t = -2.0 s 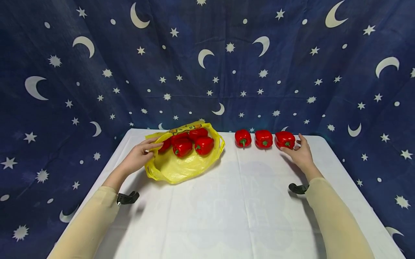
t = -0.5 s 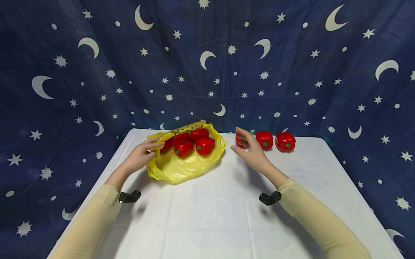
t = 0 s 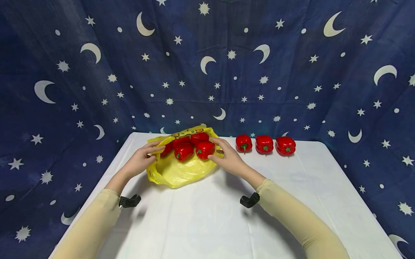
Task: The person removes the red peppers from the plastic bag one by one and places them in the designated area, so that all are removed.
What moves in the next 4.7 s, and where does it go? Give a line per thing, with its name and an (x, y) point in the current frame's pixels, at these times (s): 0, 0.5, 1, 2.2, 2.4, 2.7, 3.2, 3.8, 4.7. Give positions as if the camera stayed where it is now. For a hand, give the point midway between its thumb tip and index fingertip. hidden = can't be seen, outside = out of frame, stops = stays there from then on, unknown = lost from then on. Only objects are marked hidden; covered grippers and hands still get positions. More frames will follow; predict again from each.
red bell pepper: (205, 150) (203, 150) (202, 150) (200, 160) (200, 159) (199, 159) (200, 159) (199, 160) (215, 152)
right hand: (210, 148) (200, 148) (203, 149) (202, 157) (200, 157) (200, 159) (201, 159) (199, 161) (217, 153)

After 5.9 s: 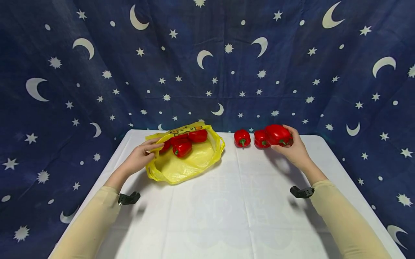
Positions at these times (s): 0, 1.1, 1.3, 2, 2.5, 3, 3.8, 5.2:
red bell pepper: (278, 135) (312, 138) (311, 141) (307, 142) stops
right hand: (281, 135) (318, 138) (316, 141) (313, 142) (313, 141) (316, 144) (312, 133) (208, 153)

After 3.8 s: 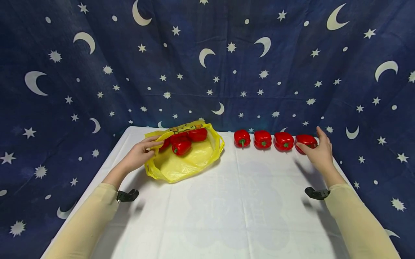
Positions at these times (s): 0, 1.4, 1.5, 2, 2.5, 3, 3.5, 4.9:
left hand: (160, 148) (159, 147) (159, 146) (159, 140) stops
right hand: (312, 135) (208, 152) (201, 155) (189, 147) (185, 144) (183, 144) (183, 146) (183, 154)

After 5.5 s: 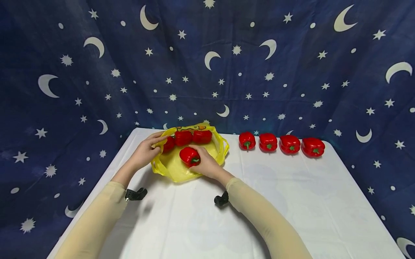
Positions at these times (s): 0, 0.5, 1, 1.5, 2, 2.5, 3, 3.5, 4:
red bell pepper: (189, 157) (189, 157) (189, 157) (196, 152) (215, 150) (234, 153) (245, 157) (249, 162) (250, 163)
right hand: (190, 158) (190, 159) (190, 158) (196, 154) (215, 151) (234, 154) (245, 158) (250, 162) (250, 165)

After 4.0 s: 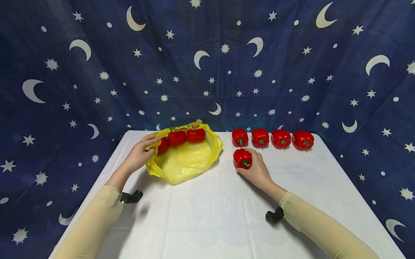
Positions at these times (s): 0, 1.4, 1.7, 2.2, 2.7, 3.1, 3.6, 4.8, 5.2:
red bell pepper: (163, 145) (163, 145) (163, 145) (163, 145) (163, 145) (163, 145) (163, 145) (159, 148) (161, 154)
right hand: (243, 161) (250, 154) (244, 151) (218, 150) (196, 149) (184, 147) (166, 148) (158, 149) (162, 153)

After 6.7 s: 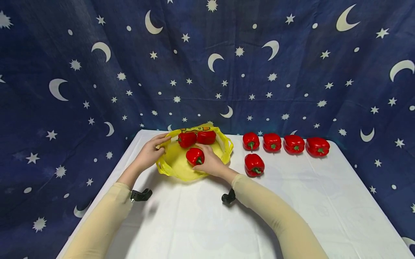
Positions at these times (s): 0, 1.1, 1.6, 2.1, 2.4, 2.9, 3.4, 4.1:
red bell pepper: (195, 157) (196, 157) (200, 152) (217, 145) (234, 142) (257, 142) (277, 150) (279, 163)
right hand: (195, 157) (196, 158) (200, 154) (218, 146) (235, 143) (259, 143) (279, 150) (282, 163)

